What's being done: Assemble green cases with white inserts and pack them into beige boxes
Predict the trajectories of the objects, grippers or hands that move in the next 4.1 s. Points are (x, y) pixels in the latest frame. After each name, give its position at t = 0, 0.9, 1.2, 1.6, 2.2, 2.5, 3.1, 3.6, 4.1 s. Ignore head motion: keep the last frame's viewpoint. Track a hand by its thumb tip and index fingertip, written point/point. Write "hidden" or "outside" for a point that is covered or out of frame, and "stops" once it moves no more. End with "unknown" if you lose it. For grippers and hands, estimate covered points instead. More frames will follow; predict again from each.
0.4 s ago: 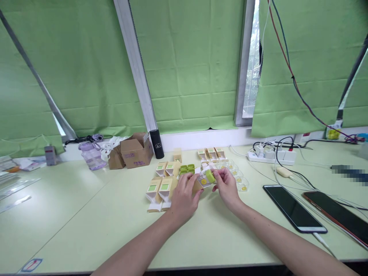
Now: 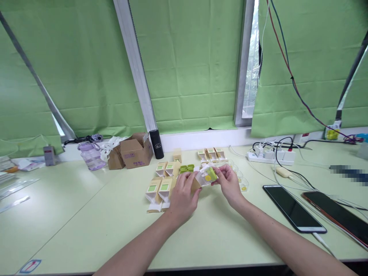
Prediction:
beige box with green label: (195, 182) (190, 173) (194, 169) (200, 165) (201, 169) (200, 169) (200, 170) (202, 166) (203, 166)
green case lid: (212, 174) (211, 188) stops
clear case with yellow sticker: (206, 177) (211, 194) stops
left hand: (198, 188)/(198, 172) (184, 171)/(186, 167) (189, 164)/(192, 161) (194, 169)/(194, 162) (200, 178)/(197, 166) (200, 179)/(197, 167) (199, 181)/(197, 167) (202, 180)/(196, 167) (195, 173)/(196, 170)
right hand: (215, 166)/(217, 171) (209, 178)/(206, 176) (202, 169)/(197, 171) (204, 166)/(203, 170) (205, 171)/(201, 169) (204, 172)/(201, 168) (204, 173)/(201, 170) (206, 168)/(203, 172) (208, 167)/(206, 174)

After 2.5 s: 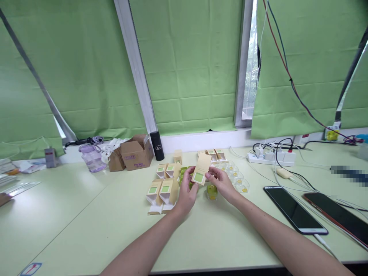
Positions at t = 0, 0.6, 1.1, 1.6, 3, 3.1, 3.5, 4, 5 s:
beige box with green label: (201, 171) (201, 172) (203, 168) (204, 167) (200, 173) (200, 173) (204, 169) (211, 181) hidden
left hand: (201, 180)/(197, 169) (200, 182)/(197, 169) (202, 182)/(196, 168) (195, 175)/(196, 171) (198, 176)/(194, 169) (199, 176)/(197, 170) (198, 178)/(199, 175) (197, 185)/(207, 183) unknown
right hand: (205, 173)/(202, 170) (204, 174)/(202, 172) (207, 170)/(204, 173) (208, 168)/(207, 175) (204, 175)/(204, 171) (204, 175)/(204, 171) (206, 173)/(207, 171) (215, 167)/(212, 165) (212, 175)/(211, 172)

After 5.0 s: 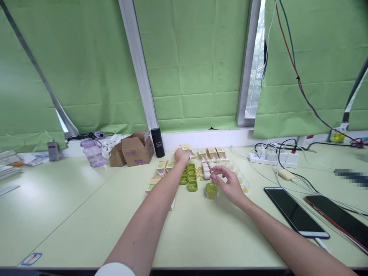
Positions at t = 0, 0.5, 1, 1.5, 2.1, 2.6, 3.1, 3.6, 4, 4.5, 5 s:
green case lid: (212, 188) (212, 188) (212, 188) (212, 188) (212, 188) (206, 180) (205, 176) stops
clear case with yellow sticker: (212, 194) (212, 194) (212, 194) (212, 194) (212, 193) (208, 185) (207, 180) (208, 177) (207, 177) (207, 179) (210, 178)
right hand: (212, 174)/(211, 171) (212, 174)/(211, 170) (212, 175)/(210, 171) (213, 175)/(211, 171) (215, 173)/(213, 170) (212, 175)/(211, 172) (210, 179)/(209, 173) (213, 175)/(209, 174) (212, 176)/(210, 173) (209, 180)/(212, 169) (208, 183)/(211, 170)

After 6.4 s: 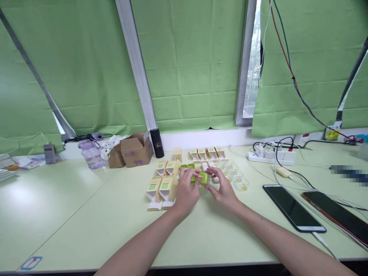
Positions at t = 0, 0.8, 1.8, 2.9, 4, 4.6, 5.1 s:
green case lid: (203, 178) (186, 167) (190, 171) (191, 173) (201, 174) stops
clear case with yellow sticker: (209, 179) (208, 176) (235, 186) stops
white insert: hidden (190, 167) (194, 171) (194, 173) (204, 171) (205, 174) (203, 175)
left hand: (199, 177)/(200, 179) (183, 164)/(181, 169) (187, 167)/(185, 172) (191, 173)/(190, 173) (193, 169)/(192, 172) (195, 172)/(192, 172) (202, 175)/(201, 168)
right hand: (206, 184)/(207, 171) (211, 182)/(207, 181) (238, 184)/(235, 187) (204, 177)/(190, 170) (205, 171)/(202, 172) (201, 179)/(207, 170) (202, 178)/(202, 169)

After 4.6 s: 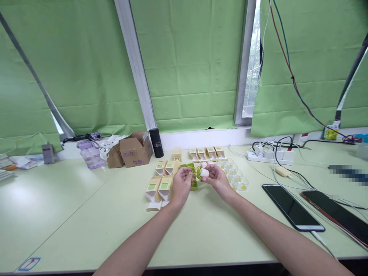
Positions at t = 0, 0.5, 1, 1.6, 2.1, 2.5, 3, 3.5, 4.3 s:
green case lid: (200, 174) (198, 174) (197, 174) (196, 174) (198, 173) (199, 171) (194, 169) stops
white insert: (205, 173) (203, 174) (203, 174) (201, 175) (204, 172) (205, 170) (211, 164) (212, 164) (210, 169)
left hand: (194, 172)/(192, 172) (201, 174)/(201, 167) (200, 176)/(202, 169) (197, 174)/(202, 170) (202, 177)/(200, 167) (204, 175)/(200, 168) (196, 170)/(193, 165) (192, 169)/(189, 162) (193, 169)/(189, 163)
right hand: (201, 179)/(206, 170) (202, 178)/(201, 169) (202, 178)/(197, 171) (201, 177)/(197, 171) (202, 174)/(202, 169) (202, 172)/(201, 170) (214, 163)/(210, 165) (213, 164)/(213, 161) (211, 174)/(208, 164)

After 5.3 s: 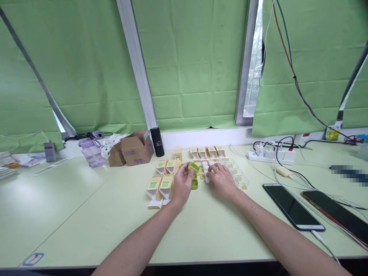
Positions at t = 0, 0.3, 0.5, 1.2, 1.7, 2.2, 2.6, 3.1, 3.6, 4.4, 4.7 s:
green case lid: (194, 167) (194, 167) (194, 167) (200, 171) (201, 171) (200, 171) (201, 170) (203, 171) (203, 171) stops
left hand: (195, 168)/(192, 162) (195, 168)/(191, 162) (194, 170)/(190, 163) (202, 177)/(196, 167) (199, 174)/(196, 167) (198, 172)/(195, 168) (198, 170)/(199, 172) (200, 172)/(201, 179) (199, 173)/(199, 167) (198, 173)/(199, 172) (198, 174)/(199, 175)
right hand: (212, 182)/(208, 178) (213, 181)/(208, 173) (212, 178)/(206, 171) (205, 176)/(203, 168) (206, 174)/(204, 167) (204, 178)/(204, 161) (204, 175)/(204, 165) (206, 171)/(205, 166) (207, 171)/(204, 166) (206, 172)/(203, 168) (205, 173)/(203, 169)

